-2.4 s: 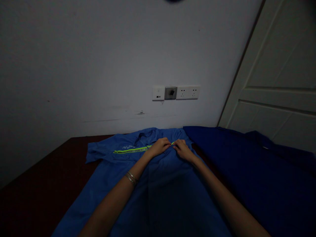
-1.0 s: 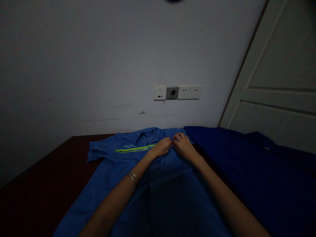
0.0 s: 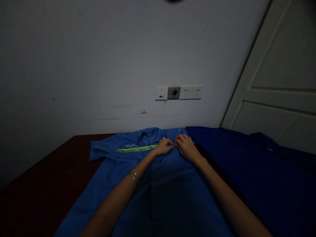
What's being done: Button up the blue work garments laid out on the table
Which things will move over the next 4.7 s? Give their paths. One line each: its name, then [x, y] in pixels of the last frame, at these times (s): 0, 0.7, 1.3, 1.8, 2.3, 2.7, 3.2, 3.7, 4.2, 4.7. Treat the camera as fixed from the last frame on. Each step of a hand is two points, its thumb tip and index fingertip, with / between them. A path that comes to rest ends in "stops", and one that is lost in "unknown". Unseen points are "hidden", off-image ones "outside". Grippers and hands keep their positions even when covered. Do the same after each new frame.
left hand: [173, 147]/[173, 146] [173, 144]/[174, 146] [173, 143]/[174, 144] [171, 142]/[173, 144] [172, 142]/[173, 143] [172, 144]/[176, 143] [172, 143]/[175, 142] [172, 144]/[174, 144] [171, 145]/[173, 145] [169, 140]/[172, 138]
right hand: [177, 144]/[174, 144] [176, 143]/[174, 144] [176, 141]/[174, 142] [177, 142]/[174, 142] [177, 141]/[175, 141] [178, 142]/[176, 143] [176, 141]/[175, 141] [175, 145]/[175, 143] [174, 146]/[173, 143] [179, 138]/[177, 136]

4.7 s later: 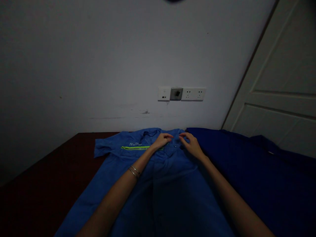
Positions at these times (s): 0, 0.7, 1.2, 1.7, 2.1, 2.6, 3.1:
light blue work shirt with neon stripe: [154, 180] [154, 186] [153, 197] [154, 205] [154, 206] [151, 205] [152, 186]
left hand: [171, 140]/[174, 138] [157, 147]/[162, 146] [92, 181]/[101, 182] outside outside [59, 233]/[47, 232] [126, 139]/[125, 141]
right hand: [180, 138]/[179, 137] [180, 145]/[177, 144] [208, 173]/[203, 171] [240, 220]/[240, 212] [255, 226]/[240, 211] [254, 229]/[245, 222] [177, 139]/[177, 141]

